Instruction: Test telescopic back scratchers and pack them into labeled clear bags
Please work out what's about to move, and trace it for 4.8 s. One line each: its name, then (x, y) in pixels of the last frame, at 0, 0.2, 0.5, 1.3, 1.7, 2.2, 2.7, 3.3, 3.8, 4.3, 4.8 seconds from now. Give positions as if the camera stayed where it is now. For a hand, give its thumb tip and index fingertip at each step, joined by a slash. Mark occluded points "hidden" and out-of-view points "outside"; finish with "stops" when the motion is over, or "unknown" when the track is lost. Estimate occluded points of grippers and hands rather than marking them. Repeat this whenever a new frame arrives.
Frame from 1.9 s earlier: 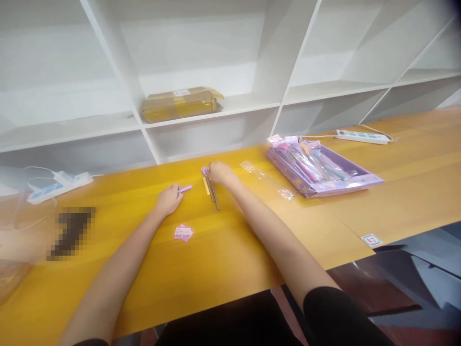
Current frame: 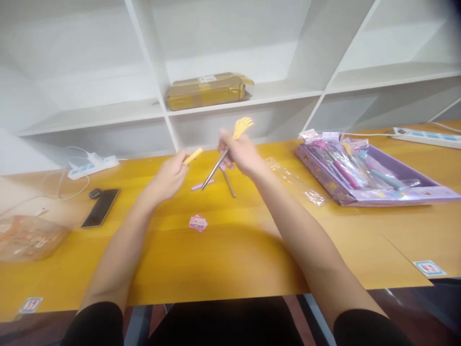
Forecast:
yellow-claw telescopic back scratcher: (225, 154) (255, 132) (255, 135) (228, 126) (227, 139) (225, 152) (220, 163) (215, 168) (191, 151) (206, 165) (202, 170)
yellow handle grip: (189, 160) (192, 160) (193, 161) (172, 153) (172, 155) (176, 160) (191, 169) (190, 172) (164, 162) (185, 170) (170, 175)
left hand: (187, 164)/(194, 161) (189, 162)/(194, 167) (189, 164)/(197, 162) (172, 155)/(181, 150) (169, 158)/(178, 154) (175, 162)/(182, 159) (191, 170)/(199, 166) (191, 172)/(198, 173) (166, 164)/(170, 166) (187, 171)/(189, 173) (186, 171)/(188, 176)
right hand: (215, 126)/(224, 147) (260, 96)/(257, 122) (261, 102)/(261, 122) (252, 109)/(259, 114) (264, 106)/(268, 119) (246, 116)/(248, 136) (216, 137)/(227, 157) (209, 144)/(219, 163) (230, 151)/(227, 156) (224, 151)/(225, 157) (211, 166)/(208, 169)

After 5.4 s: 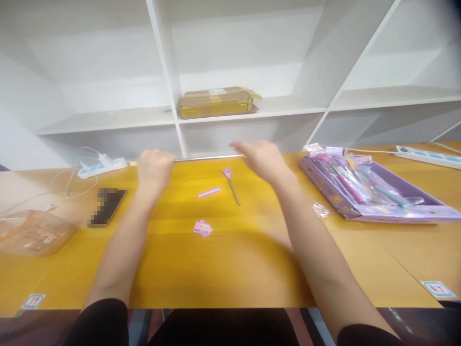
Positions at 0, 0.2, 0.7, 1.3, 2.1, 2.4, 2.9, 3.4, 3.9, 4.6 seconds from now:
yellow-claw telescopic back scratcher: (208, 158) (215, 146) (228, 146) (233, 148) (238, 148) (240, 147) (216, 175) stops
yellow handle grip: (151, 162) (104, 151) (118, 152) (135, 155) (141, 155) (149, 156) (200, 176) (198, 176) stops
left hand: (164, 162)/(166, 170) (133, 149)/(131, 160) (136, 153)/(135, 158) (138, 151)/(134, 161) (133, 158)/(137, 161) (143, 159)/(146, 165) (188, 174)/(190, 183) (185, 165)/(185, 183) (188, 168)/(186, 183) (185, 175)/(184, 183)
right hand: (244, 154)/(234, 147) (290, 134)/(282, 132) (306, 137)/(300, 135) (310, 142)/(315, 148) (317, 143)/(324, 146) (314, 139)/(314, 143) (230, 172)/(226, 176) (227, 173)/(223, 178) (228, 173)/(224, 178) (225, 170)/(224, 174)

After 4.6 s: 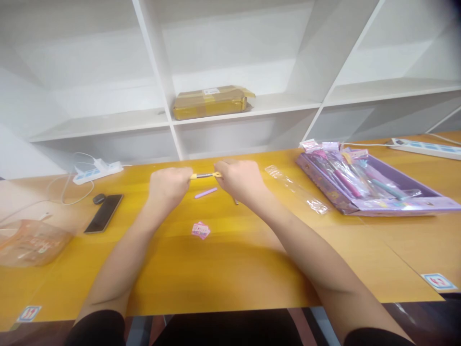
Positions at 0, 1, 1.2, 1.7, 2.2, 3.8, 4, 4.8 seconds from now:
yellow-claw telescopic back scratcher: (209, 175) (231, 147) (231, 146) (230, 147) (231, 147) (234, 142) (225, 161) (212, 179)
yellow handle grip: (193, 176) (121, 159) (122, 158) (121, 158) (125, 159) (86, 163) (185, 169) (195, 180)
left hand: (181, 177)/(179, 186) (117, 161)/(112, 167) (116, 160)/(112, 167) (116, 160)/(112, 167) (123, 163)/(117, 168) (94, 166)/(83, 171) (160, 171)/(163, 180) (177, 178)/(179, 190)
right hand: (221, 171)/(220, 175) (322, 129)/(332, 139) (323, 129)/(335, 139) (320, 132)/(332, 139) (319, 133)/(328, 140) (342, 118)/(361, 125) (263, 148)/(260, 154) (220, 176)/(218, 178)

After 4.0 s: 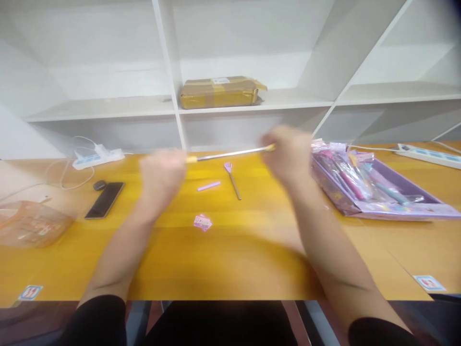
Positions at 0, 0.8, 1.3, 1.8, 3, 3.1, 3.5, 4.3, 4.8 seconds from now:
yellow-claw telescopic back scratcher: (233, 154) (219, 171) (216, 171) (217, 171) (232, 144) (234, 144) (235, 143) (233, 138) (240, 137)
yellow handle grip: (191, 160) (201, 171) (199, 171) (201, 172) (126, 149) (127, 149) (128, 147) (115, 144) (116, 143)
left hand: (165, 160)/(168, 169) (183, 169)/(184, 181) (184, 171)/(183, 178) (187, 171)/(185, 179) (124, 151)/(119, 158) (123, 151)/(120, 158) (127, 149)/(120, 157) (112, 147)/(109, 152) (111, 144)/(109, 152)
right hand: (273, 143)/(270, 149) (227, 169)/(224, 171) (224, 169)/(222, 170) (223, 168)/(223, 170) (322, 139)/(329, 142) (324, 139)/(333, 142) (326, 139)/(336, 140) (336, 130)/(344, 136) (347, 126)/(358, 132)

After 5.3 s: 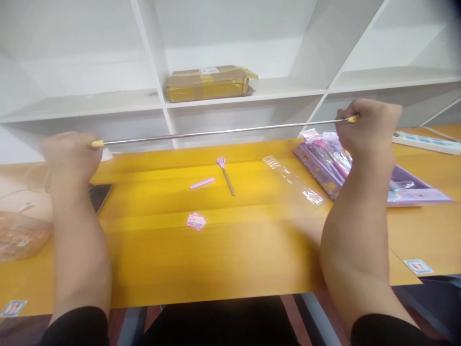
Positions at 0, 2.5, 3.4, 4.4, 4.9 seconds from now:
yellow-claw telescopic back scratcher: (226, 132) (189, 165) (200, 159) (179, 150) (195, 124)
yellow handle grip: (97, 144) (183, 196) (188, 181) (199, 176) (230, 146)
clear plastic bag: (292, 180) (271, 181) (262, 180) (149, 138) (121, 132)
left hand: (92, 146)/(93, 153) (189, 175)/(189, 178) (199, 166)/(197, 174) (195, 158)/(197, 164) (153, 134)/(141, 120)
right hand: (338, 114)/(347, 122) (274, 184)/(280, 176) (258, 177)/(263, 176) (198, 189)/(200, 173) (226, 149)/(230, 165)

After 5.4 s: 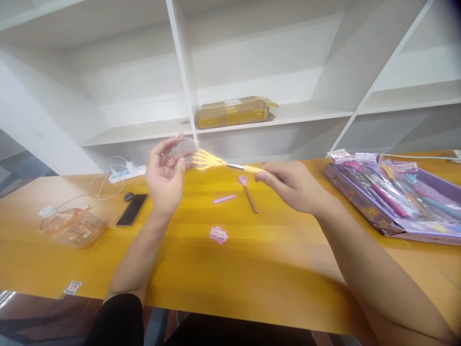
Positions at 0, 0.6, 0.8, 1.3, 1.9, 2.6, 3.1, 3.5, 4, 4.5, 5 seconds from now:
yellow-claw telescopic back scratcher: (223, 163) (225, 162) (224, 163) (223, 168) (218, 171) (213, 163) (201, 159) (191, 159) (193, 163) (195, 161) (196, 157)
yellow handle grip: (256, 171) (257, 169) (256, 171) (254, 172) (248, 178) (238, 176) (228, 175) (221, 172) (216, 174) (217, 175) (214, 171)
clear plastic bag: (176, 154) (181, 153) (184, 155) (189, 164) (202, 168) (201, 158) (193, 157) (187, 159) (204, 170) (208, 173) (207, 168)
left hand: (189, 158)/(174, 141) (183, 155)/(172, 142) (189, 157)/(176, 142) (200, 163)/(187, 145) (217, 172)/(209, 152) (211, 168)/(206, 147) (211, 170)/(212, 160) (208, 170)/(206, 158) (231, 189)/(238, 179) (235, 190)/(243, 186) (223, 184)/(225, 180)
right hand: (257, 173)/(264, 187) (254, 172)/(257, 183) (251, 174)/(252, 183) (249, 174)/(249, 183) (241, 181)/(251, 191) (233, 179)/(231, 188) (235, 182)/(231, 170) (238, 185)/(239, 180) (239, 184)/(235, 185) (237, 190)/(235, 193) (236, 196)/(234, 197)

